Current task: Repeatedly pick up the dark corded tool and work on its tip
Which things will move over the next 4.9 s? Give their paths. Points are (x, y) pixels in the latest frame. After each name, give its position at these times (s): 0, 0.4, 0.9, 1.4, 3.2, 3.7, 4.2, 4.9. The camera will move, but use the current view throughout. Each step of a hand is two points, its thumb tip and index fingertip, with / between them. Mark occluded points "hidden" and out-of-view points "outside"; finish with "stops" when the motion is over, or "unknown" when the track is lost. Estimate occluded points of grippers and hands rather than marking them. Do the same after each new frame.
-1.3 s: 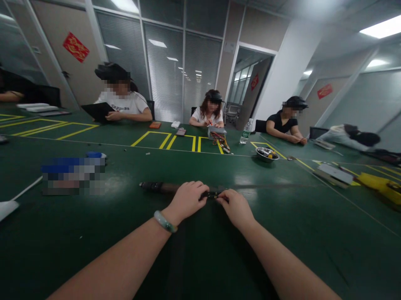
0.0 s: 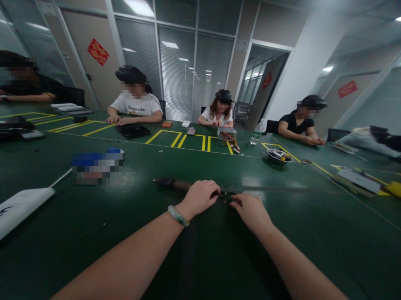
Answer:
dark corded electric screwdriver: (190, 187) (189, 187) (188, 186) (188, 188) (326, 198) (326, 198) (326, 198) (320, 196)
left hand: (217, 196)/(219, 194) (217, 196)/(219, 194) (217, 196)/(218, 194) (217, 196)/(218, 194) (220, 204)/(222, 189) unknown
right hand: (233, 203)/(230, 199) (229, 197)/(226, 197) (227, 196)/(225, 197) (225, 195)/(222, 194) (278, 193)/(287, 178) unknown

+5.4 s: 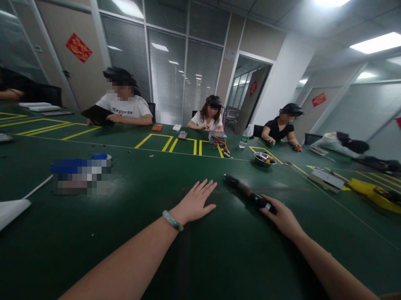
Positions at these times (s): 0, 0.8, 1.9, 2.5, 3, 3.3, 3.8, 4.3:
dark corded electric screwdriver: (249, 194) (191, 190) (186, 196) (183, 196) (180, 196) stops
left hand: (216, 207)/(218, 184) (212, 200)/(215, 188) (214, 203)/(213, 199) (212, 205)/(214, 202) (213, 205)/(212, 203) (213, 204)/(212, 202) (213, 204)/(211, 202) (211, 205)/(212, 197)
right hand: (263, 209)/(263, 196) (249, 211)/(247, 207) (227, 200)/(223, 198) (221, 205)/(220, 204) (219, 203)/(219, 203) (220, 204)/(220, 203) (218, 203)/(219, 203) (218, 201)/(215, 201)

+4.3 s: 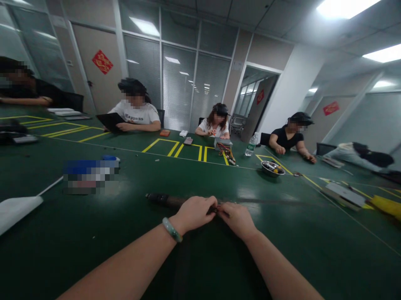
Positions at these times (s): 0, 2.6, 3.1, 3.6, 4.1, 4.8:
dark corded electric screwdriver: (181, 204) (315, 219) (315, 219) (315, 219) (314, 218) (309, 216)

